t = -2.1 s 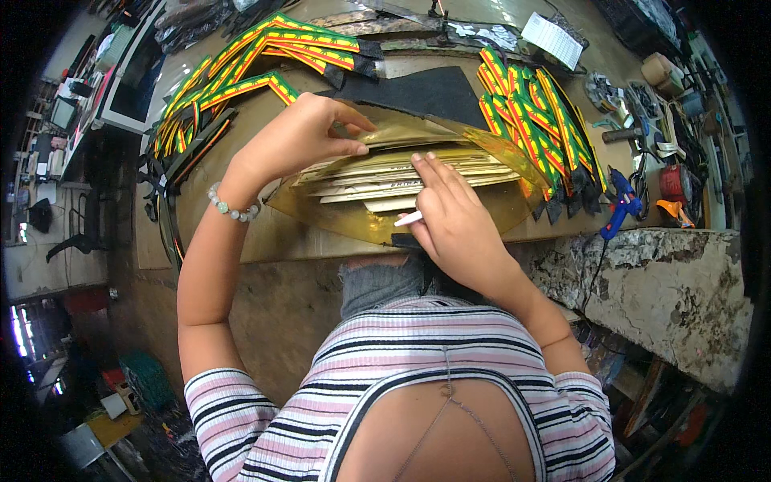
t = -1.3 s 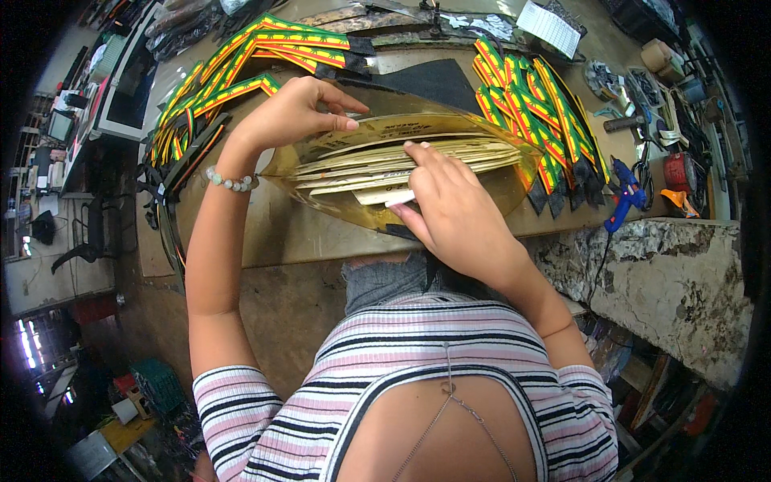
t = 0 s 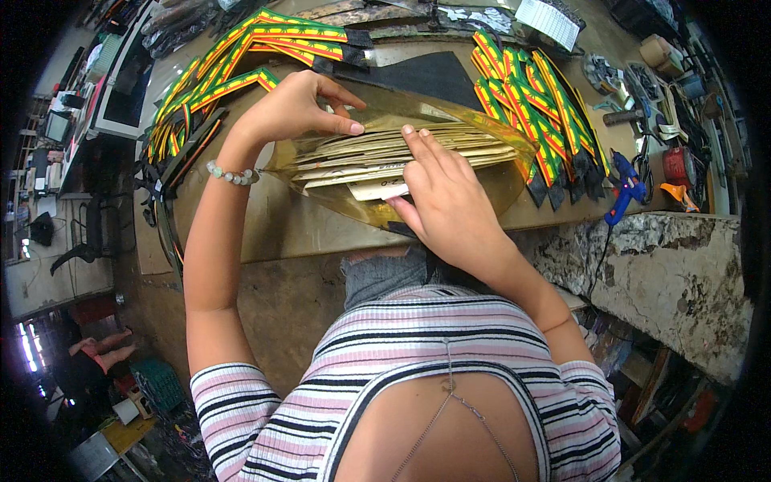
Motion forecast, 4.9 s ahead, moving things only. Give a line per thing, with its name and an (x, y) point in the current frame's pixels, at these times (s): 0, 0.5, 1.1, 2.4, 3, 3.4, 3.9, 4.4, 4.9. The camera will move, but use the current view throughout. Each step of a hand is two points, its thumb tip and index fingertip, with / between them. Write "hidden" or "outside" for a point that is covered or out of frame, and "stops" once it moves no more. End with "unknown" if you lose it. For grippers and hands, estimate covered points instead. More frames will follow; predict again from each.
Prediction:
yellow plastic envelope of pattern cards: (395, 157) (395, 157) (394, 158) (396, 157) (393, 154) (389, 158) (411, 170) (407, 170) (411, 198)
white marking pen: (395, 192) (395, 194) (395, 191) (394, 199) (391, 179) (419, 137) (439, 260) (449, 271) (455, 279)
cardboard template marked 8F with yellow back: hidden hidden hidden hidden hidden hidden (425, 123) (223, 115) (247, 168)
left hand: (356, 130)/(358, 108) (357, 116)/(356, 107) (361, 138)/(358, 108) (356, 136)/(354, 107) (352, 125)/(355, 94) (344, 125)/(342, 112) (343, 127)/(342, 113) (180, 144)/(184, 139) (396, 167)/(404, 127)
right hand: (394, 201)/(412, 172) (396, 203)/(411, 174) (393, 201)/(410, 172) (396, 206)/(410, 177) (393, 184)/(408, 152) (415, 159)/(433, 138) (455, 244)/(463, 235) (456, 262)/(459, 243) (456, 278)/(473, 263)

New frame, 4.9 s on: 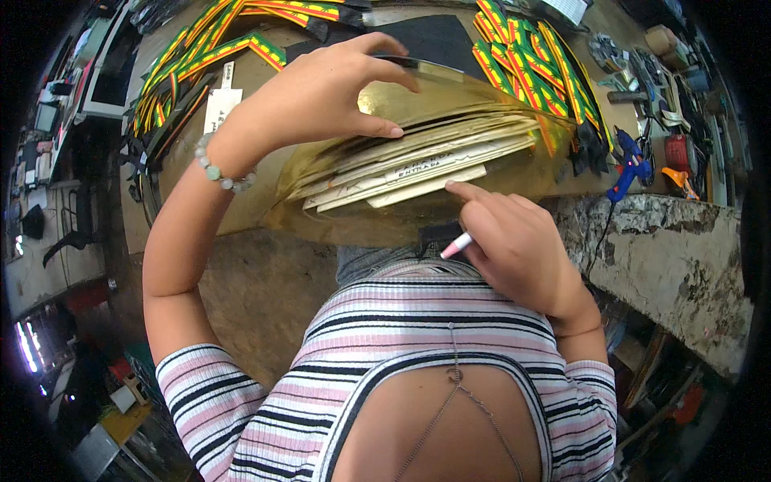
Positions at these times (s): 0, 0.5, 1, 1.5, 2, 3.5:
yellow plastic envelope of pattern cards: (410, 157) (414, 166) (420, 172) (412, 169) stops
white marking pen: (457, 246) (427, 216) (432, 211) (434, 208) (425, 202) (432, 203)
left hand: (394, 124)/(403, 83) (387, 129)/(390, 87) (384, 130)/(396, 126) (383, 129)/(395, 123) (386, 136)/(392, 117) (387, 127)/(398, 123)
right hand: (458, 244)/(477, 228) (423, 229)/(450, 201) (428, 223)/(451, 192) (429, 214)/(448, 185) (421, 211)/(445, 188) (435, 207)/(445, 181)

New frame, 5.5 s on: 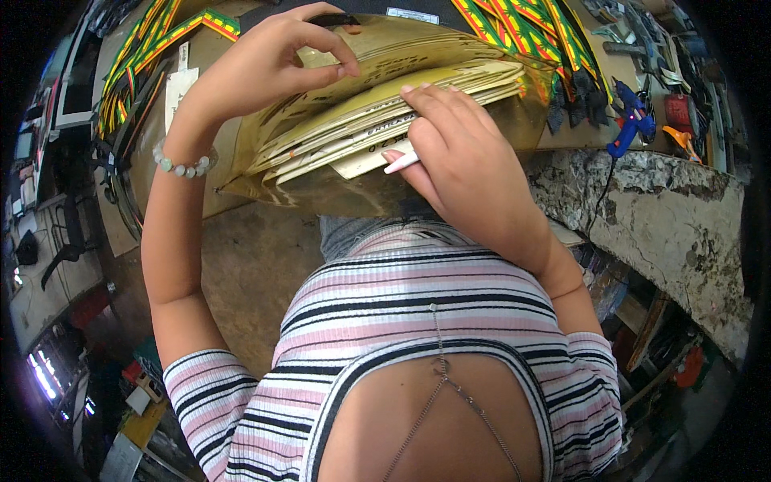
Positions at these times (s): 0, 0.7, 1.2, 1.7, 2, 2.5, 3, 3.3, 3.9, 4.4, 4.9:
yellow plastic envelope of pattern cards: (388, 120) (388, 120) (392, 134) (383, 127) (386, 128) (392, 128) (391, 130) (393, 128) (385, 122) (409, 145) (404, 131)
white marking pen: (402, 161) (432, 215) (425, 208) (429, 209) (431, 210) (428, 212) (430, 213) (429, 208) (436, 193) hidden (431, 196)
white cardboard template marked 5: hidden (394, 149) (395, 162) (387, 150) (390, 157) (394, 156) (399, 154) (403, 148) (397, 130) outside outside
left hand: (335, 76)/(343, 65) (344, 119)/(350, 71) (341, 126)/(356, 104) (337, 146)/(362, 99) (319, 119)/(352, 111) (337, 141)/(338, 115) (342, 137)/(328, 118) (329, 143)/(320, 118) (327, 121)/(318, 108) (341, 147)/(373, 120) (339, 153)/(377, 112)
right hand: (395, 164)/(420, 135) (411, 211)/(447, 190) (412, 213)/(437, 183) (408, 211)/(441, 186) (410, 214)/(443, 189) (412, 216)/(444, 193) (411, 215)/(431, 183) (412, 214)/(429, 181) (419, 198)/(440, 178) outside (442, 182)/(453, 164)

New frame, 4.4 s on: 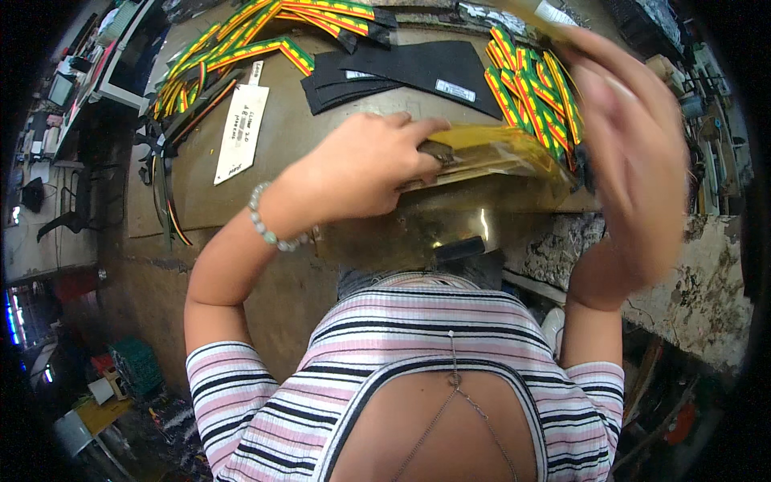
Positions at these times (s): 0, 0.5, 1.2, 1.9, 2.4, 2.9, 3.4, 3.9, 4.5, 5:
yellow plastic envelope of pattern cards: (452, 187) (432, 171) (690, 101) (654, 123) stops
white marking pen: (617, 87) (457, 236) hidden (615, 34) (477, 27) (530, 92) (566, 158) (542, 42) (431, 115) (432, 122)
cardboard template marked 8F with yellow back: (241, 130) (241, 130) (241, 130) (241, 130) (241, 130) (241, 130) (241, 130) (241, 130) (268, 127) (391, 101)
white cardboard template marked 5: (530, 14) (443, 56) (443, 56) (441, 56) outside (530, 116) (539, 121) (460, 18) (443, 52) (443, 52)
stack of black fabric strips: (398, 72) (398, 72) (398, 72) (415, 83) (409, 69) (411, 31) (409, 129) (399, 149) stops
single black fabric strip: hidden hidden hidden hidden hidden hidden (409, 122) (399, 149) stops
left hand: (390, 185)/(419, 169) (392, 187)/(427, 161) (298, 126)/(301, 116) (386, 90)/(385, 72) (385, 88)/(380, 62) (361, 30)/(377, 12) (401, 141)/(389, 85) (355, 99)/(340, 69) (231, 133)/(242, 107) (366, 96)/(354, 69)
right hand: (557, 81)/(546, 51) (466, 225)/(476, 212) unknown

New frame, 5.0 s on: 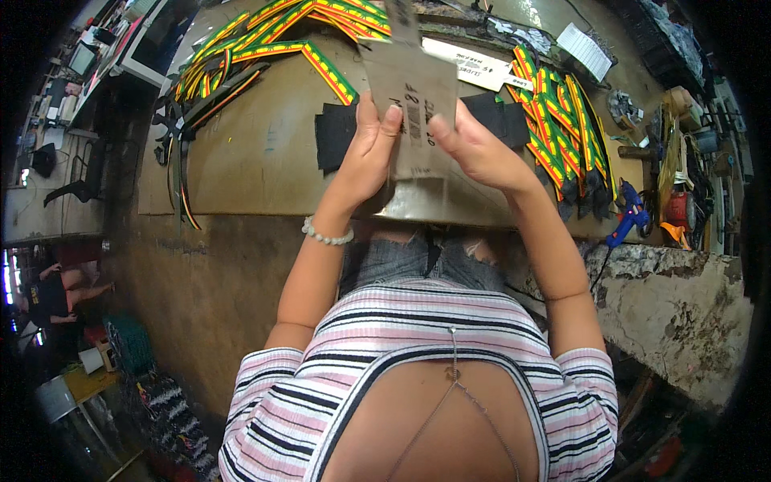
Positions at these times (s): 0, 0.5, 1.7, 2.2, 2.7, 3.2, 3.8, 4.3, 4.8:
white marking pen: (451, 135) (451, 140) (473, 136) (477, 133) (469, 141) (483, 124) (467, 170) (370, 173) hidden
cardboard template marked 8F with yellow back: (412, 111) (407, 143) (404, 156) (403, 155) (403, 154) (407, 154) (407, 155) (414, 152) (425, 151)
left hand: (389, 104)/(380, 75) (350, 180)/(350, 164) (382, 192)/(379, 167) (376, 196)/(376, 176) (404, 183)/(394, 166) (424, 171)/(447, 136) (430, 172)/(449, 135) (452, 177)/(462, 142) (455, 177)/(460, 143)
right hand: (423, 120)/(414, 87) (433, 163)/(448, 127) (457, 172)/(447, 124) (456, 173)/(444, 121) (453, 162)/(459, 134) (482, 126)/(484, 121) (475, 172)/(474, 160) (376, 176)/(376, 170) (379, 172)/(380, 167)

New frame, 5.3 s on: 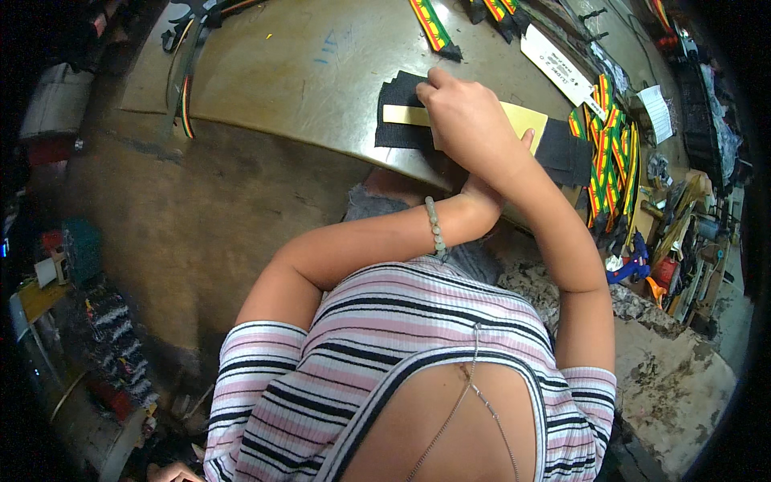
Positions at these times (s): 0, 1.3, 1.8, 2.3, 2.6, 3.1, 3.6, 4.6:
white marking pen: hidden (593, 177) (581, 131) (513, 180) (513, 180) (506, 180) (567, 151) (539, 166)
cardboard template marked 8F with yellow back: (479, 124) outside (496, 111) (497, 128) (496, 126) (493, 123) (488, 122) (482, 124)
single black fabric strip: (484, 133) (313, 36) (295, 38) stops
left hand: (513, 162)/(530, 127) (315, 14)/outside (468, 101)/(406, 13) (445, 146)/(458, 131) (437, 140)/(456, 132) (432, 137)/(450, 128) (509, 165)/(525, 136) (510, 161)/(532, 138)
right hand: (439, 107)/(428, 95) (616, 171)/(590, 156) (546, 131)/(558, 137) (516, 181)/(525, 172) (516, 180)/(521, 171) (508, 174)/(516, 160) (578, 158)/(554, 144) (542, 172)/(544, 167)

